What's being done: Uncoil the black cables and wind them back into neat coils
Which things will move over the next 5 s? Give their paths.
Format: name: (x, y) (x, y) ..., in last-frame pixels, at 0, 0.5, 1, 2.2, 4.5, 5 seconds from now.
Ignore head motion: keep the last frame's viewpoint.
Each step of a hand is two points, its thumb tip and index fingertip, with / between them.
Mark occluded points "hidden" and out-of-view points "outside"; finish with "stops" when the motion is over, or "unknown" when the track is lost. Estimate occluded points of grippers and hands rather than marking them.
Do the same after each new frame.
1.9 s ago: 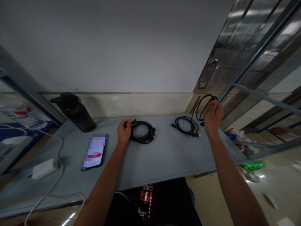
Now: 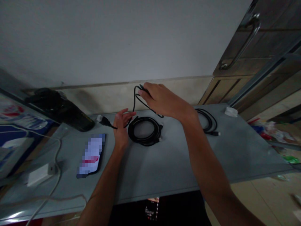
black cable: (136, 102) (123, 114) (121, 115) (129, 115) (122, 120) (127, 121)
left hand: (119, 115)/(129, 110) (116, 110)/(132, 111) (113, 111)/(130, 112) (104, 111)/(122, 114) (116, 114)/(115, 108) (113, 116)/(116, 108)
right hand: (139, 93)/(142, 98) (127, 128)/(127, 126) (131, 126)/(128, 126) (125, 119)/(124, 120) (127, 120)/(129, 115) (133, 132)/(128, 131)

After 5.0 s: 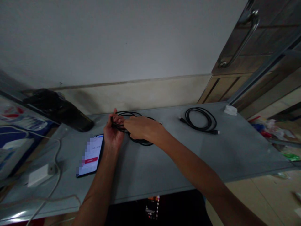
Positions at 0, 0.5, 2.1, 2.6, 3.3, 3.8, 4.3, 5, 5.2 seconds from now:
black cable: (125, 121) (119, 120) (161, 92) (159, 92) (132, 115) (128, 112) (117, 108) (126, 110) (128, 114)
left hand: (112, 116)/(114, 108) (109, 113)/(119, 109) (107, 115)/(110, 112) (108, 116)/(112, 111) (115, 115)/(123, 110) (109, 115)/(116, 111) (98, 116)/(103, 112) (112, 109)/(121, 110) (125, 112)/(124, 113)
right hand: (131, 131)/(126, 131) (124, 122)/(125, 125) unknown

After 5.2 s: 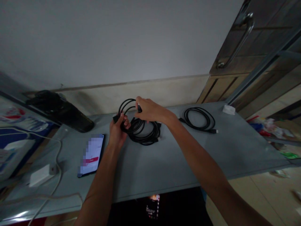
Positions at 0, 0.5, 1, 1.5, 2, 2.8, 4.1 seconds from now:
black cable: (128, 114) (141, 122) (142, 125) (141, 123) (144, 128) stops
black cable: (199, 119) (199, 119) (199, 119) (199, 119) (199, 119) (200, 121) (184, 103)
left hand: (126, 113)/(124, 114) (137, 122)/(130, 114) (135, 126)/(131, 115) (134, 126)/(134, 116) (136, 127)/(137, 117) (138, 122)/(138, 118) (126, 115)/(128, 116)
right hand: (137, 114)/(136, 109) (149, 124)/(150, 121) (149, 126)/(150, 118) (137, 148)/(139, 135) (136, 148)/(141, 140) (185, 129)/(188, 117) (185, 104)/(184, 112)

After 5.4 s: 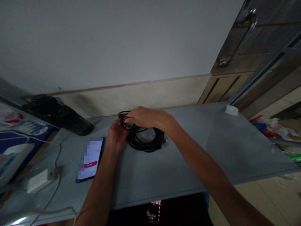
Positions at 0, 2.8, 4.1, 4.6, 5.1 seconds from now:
black cable: (128, 121) (166, 97) (136, 118) (139, 123) (143, 127)
left hand: (121, 118)/(122, 117) (120, 119)/(121, 116) (121, 118)/(121, 113) (122, 116)/(125, 114) (137, 127)/(132, 119)
right hand: (128, 122)/(132, 126) outside/(268, 3) (127, 139)/(123, 122) (128, 147)/(129, 141) (140, 150)/(136, 146)

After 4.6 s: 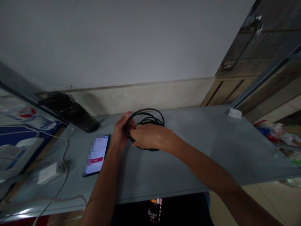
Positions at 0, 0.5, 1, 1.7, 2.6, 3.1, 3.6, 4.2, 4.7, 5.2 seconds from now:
black cable: (145, 121) (149, 125) (149, 127) (150, 129) (159, 130) (159, 129) (159, 130) hidden hidden hidden
bundle of coiled black cables: (149, 135) (149, 135) (149, 135) (149, 135) (149, 135) (149, 135) (161, 136) (159, 134) (170, 124) (187, 119)
left hand: (129, 114)/(131, 112) (142, 126)/(138, 118) (144, 123)/(140, 119) (141, 128)/(142, 118) (150, 123)/(147, 119) (152, 123)/(151, 118) (151, 131)/(152, 120) (150, 126)/(150, 122) (143, 118)/(144, 118) (139, 117)/(140, 118)
right hand: (134, 145)/(134, 139) (144, 148)/(141, 144) (140, 152)/(143, 129) (157, 125)/(159, 118) (167, 120)/(164, 118) (163, 121)/(164, 118) (166, 127)/(163, 120) (151, 161)/(152, 138) (160, 138)/(163, 134) (172, 123)/(178, 121)

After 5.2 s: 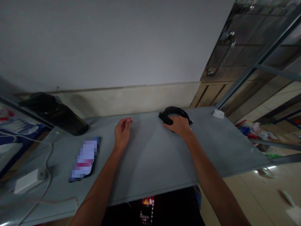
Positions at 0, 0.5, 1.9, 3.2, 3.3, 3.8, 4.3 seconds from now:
black cable: hidden hidden (180, 114) (146, 126) (147, 125) (149, 119) (146, 120)
left hand: (130, 119)/(131, 119) (125, 117)/(126, 118) (126, 118)/(128, 119) (151, 156)/(152, 145) (151, 156)/(153, 148) (138, 124)/(129, 116) (136, 121)/(136, 120)
right hand: (162, 124)/(169, 122) (167, 111)/(173, 116) (172, 114)/(175, 115) (143, 138)/(146, 137) (143, 137)/(147, 136) (146, 132)/(148, 132) (145, 132)/(143, 131)

